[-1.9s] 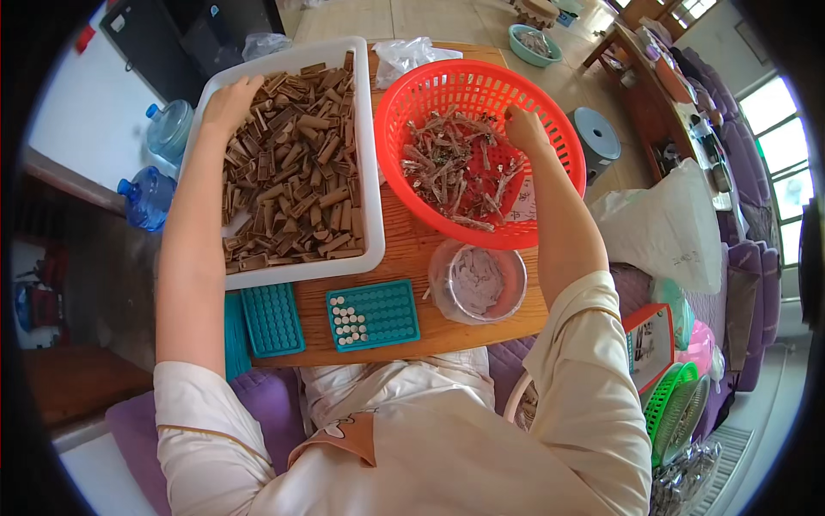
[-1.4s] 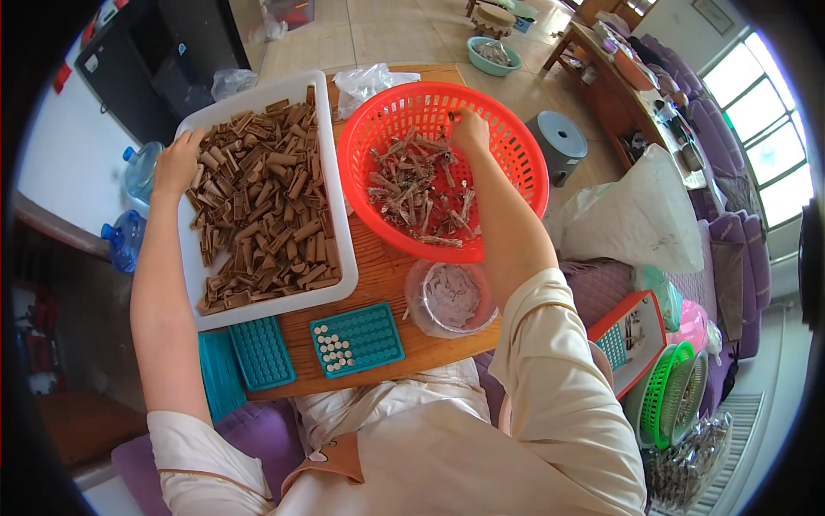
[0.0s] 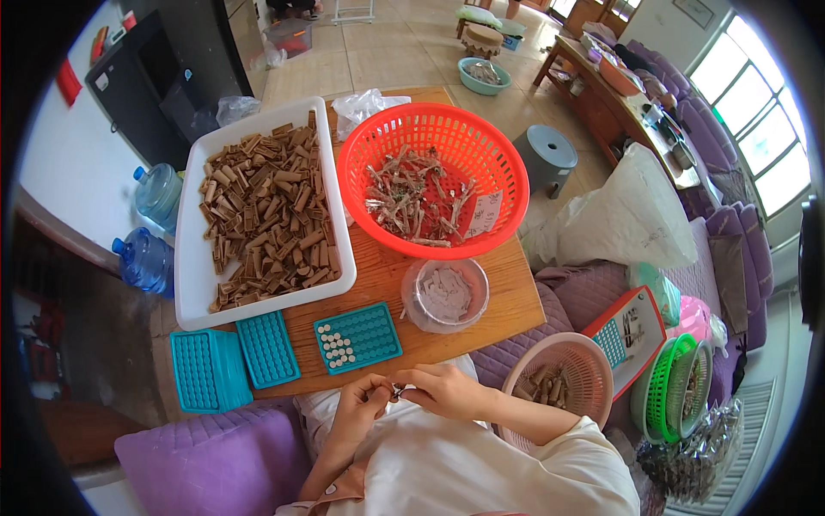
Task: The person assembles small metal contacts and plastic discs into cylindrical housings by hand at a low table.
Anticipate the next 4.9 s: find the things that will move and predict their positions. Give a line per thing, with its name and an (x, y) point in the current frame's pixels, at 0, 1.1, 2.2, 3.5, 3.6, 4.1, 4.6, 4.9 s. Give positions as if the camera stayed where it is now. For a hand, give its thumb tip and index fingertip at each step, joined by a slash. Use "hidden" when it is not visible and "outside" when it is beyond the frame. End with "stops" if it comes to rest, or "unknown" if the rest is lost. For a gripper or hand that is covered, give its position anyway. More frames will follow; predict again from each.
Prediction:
brown half-cylinder housing shell: (391, 392) (391, 415) (394, 417) hidden hidden (375, 388) (379, 356) (383, 351)
small LED circuit with metal contacts: (401, 390) (400, 413) (401, 414) (414, 389) (410, 393) (391, 383) (388, 363) (389, 356)
left hand: (387, 387)/(391, 390) (389, 406)/(391, 410) (393, 406)/(396, 410) (386, 406)/(390, 391) (382, 404)/(386, 389) (373, 395)/(370, 372) (387, 372)/(375, 339) (394, 368)/(385, 332)
right hand: (407, 395)/(402, 383) (407, 419)/(403, 409) (409, 421)/(405, 409) (424, 391)/(421, 382) (419, 396)/(416, 387) (400, 392)/(398, 379) (394, 369)/(398, 360) (398, 360)/(400, 353)

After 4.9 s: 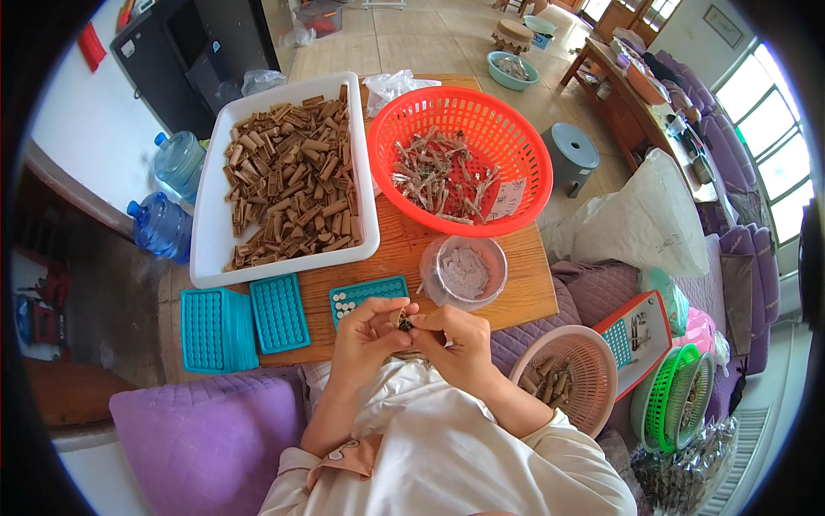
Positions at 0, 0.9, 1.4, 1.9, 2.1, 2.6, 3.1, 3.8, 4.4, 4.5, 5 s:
brown half-cylinder housing shell: (401, 319) (391, 268) (378, 276) (394, 299) (404, 302) (393, 304) (369, 324) (323, 355) (341, 359) stops
small LED circuit with metal contacts: (406, 324) (388, 262) (374, 271) (398, 295) (407, 304) (396, 305) hidden hidden hidden hidden hidden
left hand: (410, 337)/(404, 299) (386, 269)/(384, 236) (372, 278)/(370, 248) (400, 304)/(393, 278) (408, 311)/(400, 284) (397, 309)/(389, 287) (367, 330)/(361, 303) (316, 353)/(316, 328) (335, 355)/(336, 337) stops
right hand: (415, 329)/(418, 321) (421, 289)/(425, 256) (416, 297)/(412, 259) (415, 301)/(412, 280) (419, 311)/(416, 289) (403, 310)/(401, 287) (383, 343)/(379, 318) (491, 225)/(499, 195) (434, 205)/(433, 188) (411, 242)/(410, 229) (399, 307)/(394, 300)

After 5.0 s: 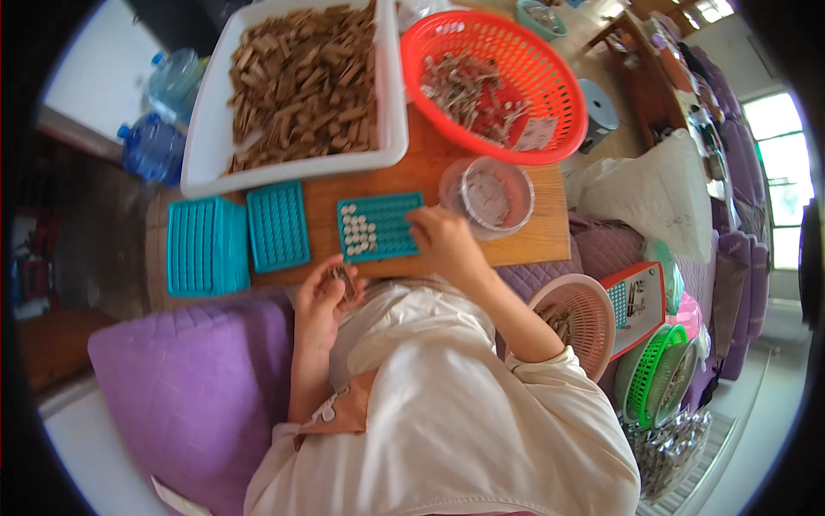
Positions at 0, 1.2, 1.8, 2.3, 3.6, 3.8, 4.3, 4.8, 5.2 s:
brown half-cylinder housing shell: (344, 280) (346, 243) (327, 268) (333, 266) (320, 262) (322, 266) (332, 263) (347, 266) (362, 268)
left hand: (342, 279)/(339, 256) (351, 249)/(351, 227) (322, 258)/(329, 245) (329, 257)/(334, 243) (315, 252)/(326, 243) (318, 255)/(328, 246) (333, 258)/(335, 243) (347, 263)/(350, 247) (364, 270)/(369, 256)
right hand: (418, 227)/(413, 218) (359, 247)/(355, 238) (369, 228)/(363, 212) (363, 239)/(359, 214) (380, 204)/(373, 193) (366, 210)/(356, 202) (349, 248)/(340, 231) (359, 261)/(353, 249) (374, 266)/(371, 258)

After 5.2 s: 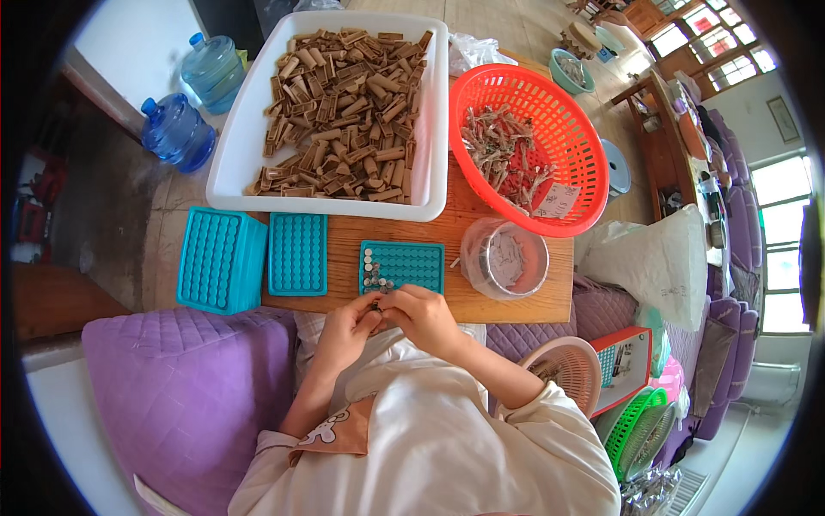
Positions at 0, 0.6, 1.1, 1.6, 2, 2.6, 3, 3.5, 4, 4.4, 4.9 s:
brown half-cylinder housing shell: (375, 310) (360, 302) (345, 294) (359, 301) (362, 295) (360, 300) (360, 296) (356, 304) (370, 282) (394, 282) (372, 303)
small LED circuit with metal contacts: hidden hidden hidden hidden hidden hidden hidden hidden (370, 275) (394, 274) (372, 296)
brown half-cylinder housing shell: hidden hidden hidden hidden hidden hidden hidden (365, 74) (463, 129) (454, 150) hidden
small silver button cell: hidden hidden hidden hidden hidden hidden hidden hidden (370, 279) (395, 277) (373, 298)
left hand: (377, 312)/(383, 299) (382, 308)/(390, 295) (349, 288)/(358, 276) (359, 297)/(371, 290) (365, 298)/(377, 288) (366, 309)/(374, 289) (365, 304)/(371, 285) (360, 310)/(366, 290) (352, 266)/(368, 252) (386, 274)/(395, 251) (368, 292)/(376, 270)
right hand: (390, 312)/(389, 303) (384, 301)/(379, 284) (341, 210)/(337, 200) (319, 75)/(323, 62) (342, 93)/(340, 91) (348, 87)/(339, 83) (318, 98)/(320, 92) (368, 77)/(362, 61) (460, 127)/(449, 115) (458, 153)/(442, 150) (367, 108)/(369, 108)

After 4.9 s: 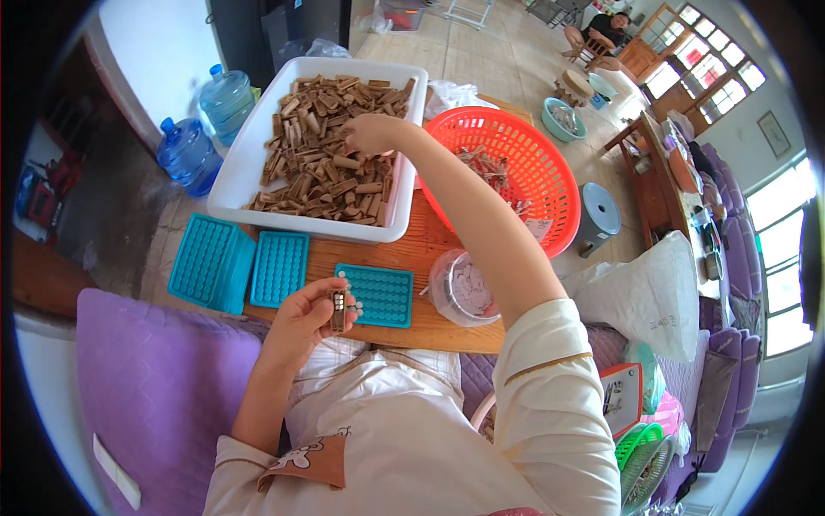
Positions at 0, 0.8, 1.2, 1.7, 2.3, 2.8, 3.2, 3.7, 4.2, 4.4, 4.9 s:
brown half-cylinder housing shell: (338, 311) (337, 309) (330, 293) (378, 237) (415, 211) (419, 210) (420, 220) (370, 226) (333, 230) (329, 241) (396, 248)
small LED circuit with metal contacts: (338, 304) (337, 303) (328, 286) (376, 234) (411, 204) hidden hidden hidden hidden hidden hidden
brown half-cylinder housing shell: hidden hidden (377, 157) (415, 232) (495, 208) (443, 218) (424, 227) (374, 228) (336, 231) (333, 242) (400, 247)
small silver button cell: (339, 307) (337, 307) (330, 291) (360, 261) (415, 208) hidden hidden hidden hidden hidden hidden
left hand: (334, 300)/(344, 282) (329, 296)/(341, 283) (320, 280)/(332, 266) (372, 240)/(372, 212) (400, 209)/(410, 176) (422, 222)/(425, 181) (438, 236)/(427, 197) (367, 219)/(384, 211) (311, 201)/(355, 206) (316, 219)/(354, 220) (387, 236)/(405, 224)
right hand: (354, 144)/(357, 145) (356, 148)/(360, 153) (388, 163)/(376, 163) (421, 252)/(418, 224) (492, 228)/(490, 204) (440, 243)/(450, 214) (419, 247)/(433, 227) (455, 270)/(450, 257) (463, 289)/(468, 285) (473, 286)/(472, 280) (506, 256)/(506, 250)

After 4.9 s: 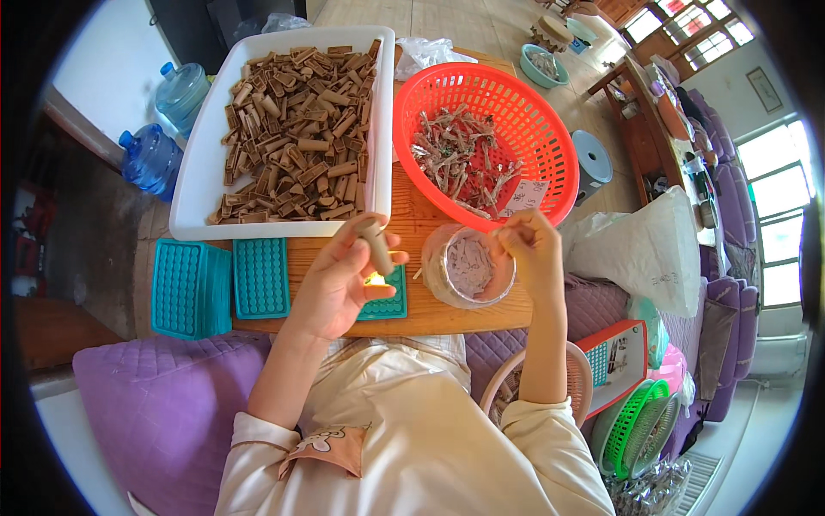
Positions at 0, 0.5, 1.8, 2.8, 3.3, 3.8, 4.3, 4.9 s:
brown half-cylinder housing shell: (376, 249) (442, 244) (413, 323) hidden hidden hidden hidden hidden
brown half-cylinder housing shell: (380, 248) (447, 245) (417, 324) hidden hidden hidden hidden hidden
thin translucent plastic tab: (496, 232) (458, 214) hidden hidden hidden hidden hidden hidden
left hand: (363, 239)/(382, 217) (426, 220)/(458, 229) (414, 305)/(432, 310) (357, 278)/(367, 261) (299, 123)/(306, 95) (295, 114)/(294, 114) (200, 29)/(205, 13) (239, 27)/(236, 22)
right hand: (501, 232)/(501, 225) (470, 235)/(479, 228) (432, 323)/(433, 311) (524, 332)/(513, 313) (530, 329)/(518, 315) (520, 339)/(511, 320) (521, 345)/(514, 326) (528, 348)/(521, 328)

